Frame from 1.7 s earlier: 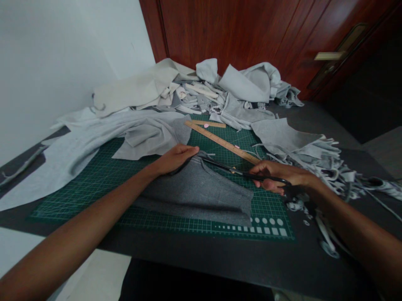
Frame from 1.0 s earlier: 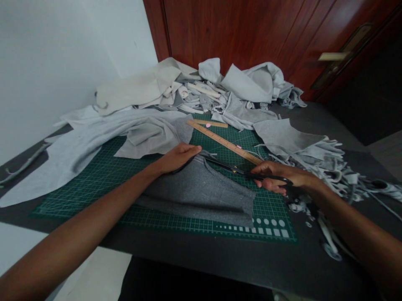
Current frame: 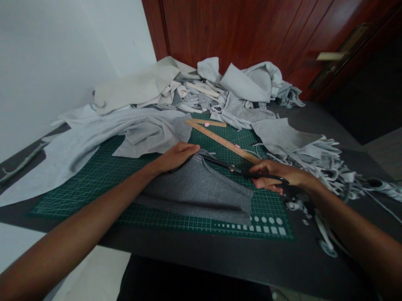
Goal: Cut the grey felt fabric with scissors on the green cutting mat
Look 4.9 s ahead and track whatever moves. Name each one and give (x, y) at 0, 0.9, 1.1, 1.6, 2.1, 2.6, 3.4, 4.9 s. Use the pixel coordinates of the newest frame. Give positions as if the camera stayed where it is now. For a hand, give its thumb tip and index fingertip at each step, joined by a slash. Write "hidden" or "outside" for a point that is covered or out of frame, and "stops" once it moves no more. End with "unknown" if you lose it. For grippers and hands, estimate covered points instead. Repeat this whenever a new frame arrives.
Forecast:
left hand: (200, 148)/(194, 161) (202, 151)/(193, 161) (201, 152)/(195, 162) (200, 152)/(196, 163) (201, 154)/(198, 164) (201, 154)/(200, 163) (201, 153)/(200, 163) (198, 151)/(203, 160)

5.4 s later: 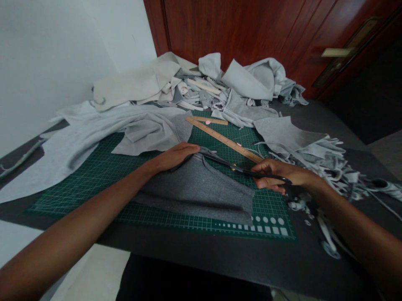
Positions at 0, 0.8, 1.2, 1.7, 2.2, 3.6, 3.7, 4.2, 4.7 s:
left hand: (200, 148)/(203, 159) (199, 148)/(204, 158) (200, 148)/(204, 158) (199, 148)/(204, 158) (199, 148)/(202, 159) (204, 147)/(196, 160) (204, 148)/(195, 158) (193, 163)/(191, 158) (196, 150)/(182, 159)
right hand: (256, 187)/(264, 186) (256, 187)/(264, 185) (256, 187)/(264, 186) (254, 187)/(264, 185) (265, 187)/(261, 186) (261, 186)/(260, 186) (262, 186)/(260, 187) (262, 185)/(259, 186) (266, 186)/(259, 186)

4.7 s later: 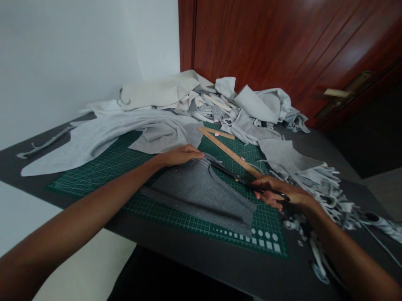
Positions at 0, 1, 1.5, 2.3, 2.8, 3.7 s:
left hand: (205, 157)/(191, 163) (208, 157)/(192, 161) (209, 157)/(192, 162) (205, 160)/(209, 162) stops
right hand: (265, 199)/(259, 200) (261, 199)/(258, 200) (260, 201)/(258, 200) (255, 198)/(262, 199) stops

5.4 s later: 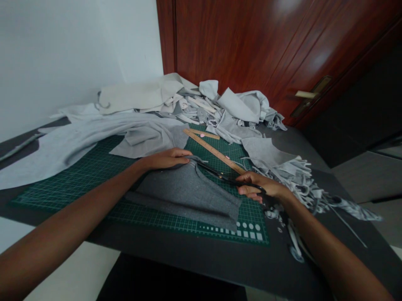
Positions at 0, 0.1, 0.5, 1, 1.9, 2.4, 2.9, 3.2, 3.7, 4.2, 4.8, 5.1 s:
right hand: (237, 194)/(245, 193) (237, 194)/(245, 193) (237, 194)/(246, 193) (237, 194)/(244, 193) (237, 193)/(246, 193) (237, 193)/(247, 193) (236, 192)/(247, 193) (239, 197)/(244, 195) (243, 194)/(243, 194) (243, 194)/(243, 194) (241, 204)/(242, 198) (240, 200)/(239, 196)

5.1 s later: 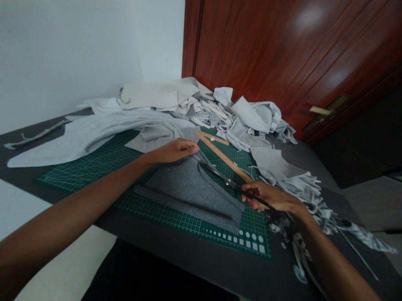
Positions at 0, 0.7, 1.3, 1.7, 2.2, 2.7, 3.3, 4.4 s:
right hand: (246, 208)/(245, 203) (244, 207)/(241, 201) (242, 202)/(239, 200) (242, 203)/(239, 199) (242, 202)/(240, 199) (241, 200)/(239, 198) (244, 197)/(239, 197) (240, 197)/(240, 198)

